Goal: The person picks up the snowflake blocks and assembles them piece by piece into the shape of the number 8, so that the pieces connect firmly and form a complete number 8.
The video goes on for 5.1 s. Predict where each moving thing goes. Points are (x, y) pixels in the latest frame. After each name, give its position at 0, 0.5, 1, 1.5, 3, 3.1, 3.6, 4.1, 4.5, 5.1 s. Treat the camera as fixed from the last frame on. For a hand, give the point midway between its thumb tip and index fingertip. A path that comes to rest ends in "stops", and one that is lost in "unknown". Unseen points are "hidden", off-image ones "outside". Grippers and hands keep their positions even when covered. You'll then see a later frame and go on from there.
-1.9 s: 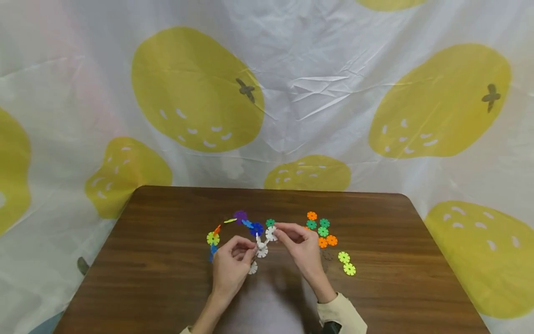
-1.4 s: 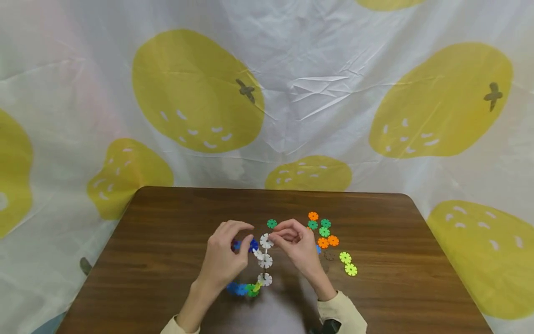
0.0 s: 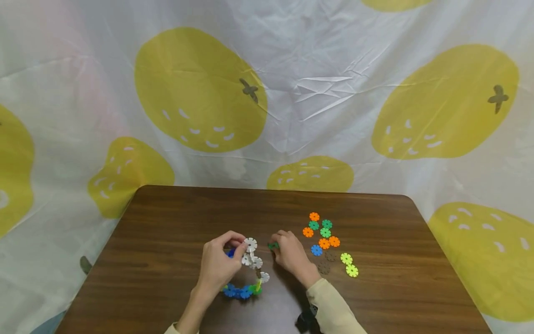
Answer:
white snowflake block: (251, 244) (250, 245) (253, 248) (252, 251) (250, 251) (250, 251) (253, 252) stops
green snowflake block: (273, 246) (270, 243) (261, 239) (257, 243) (253, 241) (253, 241) (256, 242) (257, 244) stops
orange snowflake block: (308, 232) (308, 232) (308, 232) (308, 232) (308, 231) (305, 232) (292, 252) (259, 258) (259, 259) (270, 238)
right hand: (275, 242) (273, 237) (268, 232) (265, 235) (305, 238) (304, 239) (296, 249) (288, 253) (262, 252) (275, 231)

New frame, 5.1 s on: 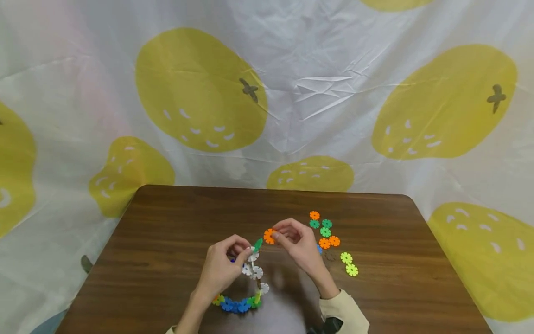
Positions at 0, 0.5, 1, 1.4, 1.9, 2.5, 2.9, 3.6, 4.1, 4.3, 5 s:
white snowflake block: (253, 254) (255, 257) (257, 258) (256, 259) (259, 257) (256, 262) (249, 259) (250, 258) (251, 259) (250, 260) (252, 266)
green snowflake block: (258, 245) (261, 248) (263, 249) (261, 250) (260, 249) (256, 253) (249, 249) (250, 249) (251, 250) (251, 251) (253, 256)
orange snowflake block: (270, 237) (270, 236) (272, 239) (269, 242) (266, 239) (265, 241) (255, 237) (252, 237) (254, 238) (255, 239) (257, 244)
blue snowflake block: (320, 249) (320, 249) (320, 249) (320, 249) (320, 249) (320, 249) (318, 249) (315, 248) (305, 250) (292, 242) (267, 236)
left hand: (256, 246) (258, 249) (261, 248) (261, 249) (260, 248) (265, 233) (255, 230) (252, 229) (254, 231) (255, 232) (259, 236)
right hand: (275, 230) (274, 228) (276, 231) (274, 233) (273, 230) (273, 231) (293, 233) (315, 244) (306, 243) (295, 235) (275, 228)

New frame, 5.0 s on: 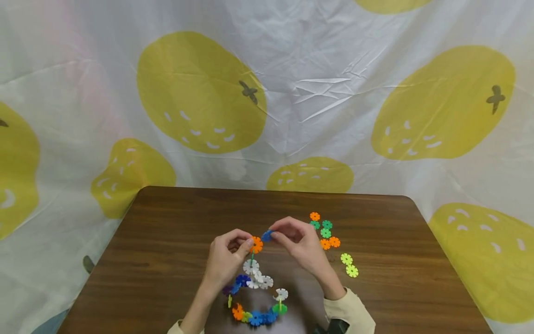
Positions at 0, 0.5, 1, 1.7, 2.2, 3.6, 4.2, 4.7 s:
multicolored snowflake block chain: (254, 282) (254, 287) (253, 282) (248, 280) (247, 279) (247, 284) (271, 281) (265, 281)
white snowflake block: (251, 266) (251, 269) (250, 266) (246, 265) (245, 264) (249, 269) (267, 274) (258, 272)
green snowflake block: (252, 257) (252, 260) (252, 257) (248, 256) (247, 256) (251, 259) (266, 266) (254, 264)
orange snowflake block: (255, 245) (256, 246) (255, 244) (250, 243) (250, 243) (256, 246) (263, 254) (250, 252)
blue snowflake block: (266, 237) (263, 239) (265, 237) (259, 235) (259, 236) (264, 242) (269, 244) (255, 242)
orange snowflake block: (325, 244) (325, 244) (321, 246) (317, 248) (305, 258) (272, 234) (272, 233) (257, 231)
left hand: (258, 236) (259, 239) (258, 237) (253, 235) (253, 235) (259, 238) (268, 231) (258, 225)
right hand: (274, 229) (271, 233) (288, 227) (316, 249) (305, 252) (278, 227) (281, 224) (288, 224)

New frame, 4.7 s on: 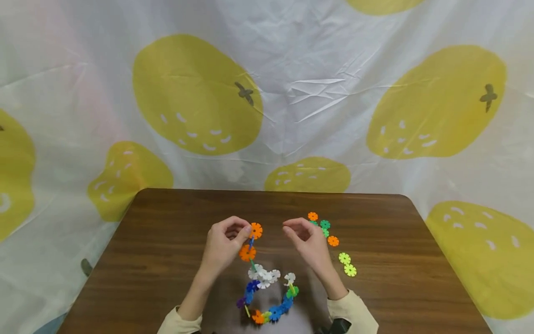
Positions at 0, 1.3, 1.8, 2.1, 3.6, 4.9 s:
multicolored snowflake block chain: (263, 281) (261, 284) (259, 287) (259, 289) (251, 292) (252, 291)
white snowflake block: (255, 272) (252, 276) (251, 277) (251, 278) (244, 282) (246, 280)
green snowflake block: (252, 264) (248, 268) (248, 270) (248, 271) stops
orange snowflake block: (248, 252) (242, 257) (243, 258) stops
blue snowflake block: (252, 242) (245, 247) (246, 247) (248, 249) stops
orange snowflake block: (255, 231) (248, 235) (250, 236) (252, 238) stops
light green snowflake block: (325, 233) (303, 252) (273, 232) (267, 231) (259, 236) (260, 237)
green snowflake block: (315, 224) (315, 224) hidden hidden (312, 225) (284, 244)
right hand: (286, 224) (304, 245) (279, 228) (274, 228) (303, 230) (289, 237)

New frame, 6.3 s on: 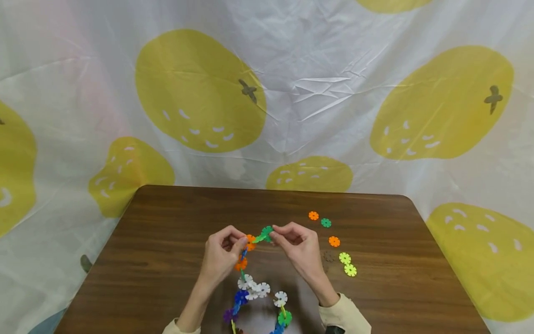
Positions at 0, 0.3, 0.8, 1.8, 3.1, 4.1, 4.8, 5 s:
white snowflake block: (244, 282) (243, 279) (242, 284) (238, 283) (244, 287) (243, 289) (241, 295) (241, 295)
green snowflake block: (243, 275) (241, 272) (238, 276) (232, 277) (237, 282) (237, 284) (234, 290) (234, 290)
orange snowflake block: (241, 263) (238, 261) (234, 265) (223, 271) (230, 274) (230, 277) (227, 282) (227, 282)
blue snowflake block: (244, 253) (242, 251) (236, 254) (222, 261) (229, 264) (230, 268) (227, 272) (226, 273)
orange snowflake block: (249, 242) (248, 243) (243, 248) (225, 251) (232, 254) (235, 257) (229, 263) (229, 262)
light green snowflake block: (259, 238) (257, 236) (250, 239) (228, 241) (235, 245) (239, 248) (232, 252) (232, 252)
green snowflake block: (268, 234) (265, 230) (256, 233) (234, 232) (242, 236) (246, 238) (239, 242) (239, 243)
green snowflake block: (326, 223) (326, 223) (326, 223) (315, 232) (263, 236) (256, 238) (250, 240) (250, 241)
left hand: (252, 236) (258, 228) (258, 227) (237, 226) (244, 229) (248, 233) (242, 236) (242, 235)
right hand: (274, 229) (273, 226) (274, 224) (315, 229) (271, 232) (266, 236) (285, 221) (300, 218)

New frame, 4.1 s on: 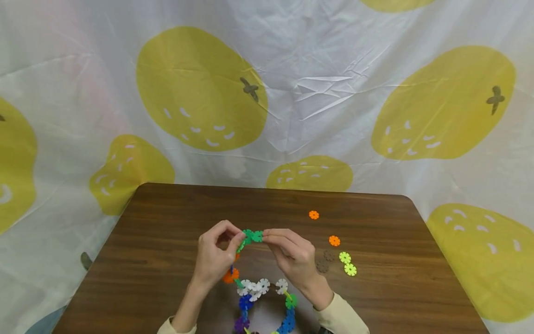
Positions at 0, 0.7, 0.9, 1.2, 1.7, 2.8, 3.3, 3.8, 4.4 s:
orange snowflake block: (236, 256) (230, 261) (230, 261) (231, 260) (232, 258) (233, 256) (233, 256) (236, 260) (231, 266)
green snowflake block: (247, 237) (240, 241) (240, 242) (241, 240) (242, 240) (243, 240) (243, 239) (245, 241) (237, 241)
orange snowflake block: (314, 214) (314, 214) (314, 214) (309, 223) (300, 239) (268, 239) (270, 235) (265, 238) (262, 242)
right hand: (267, 235) (286, 221) (300, 217) (301, 221) (301, 238) (275, 231) (277, 227) (274, 228) (273, 232)

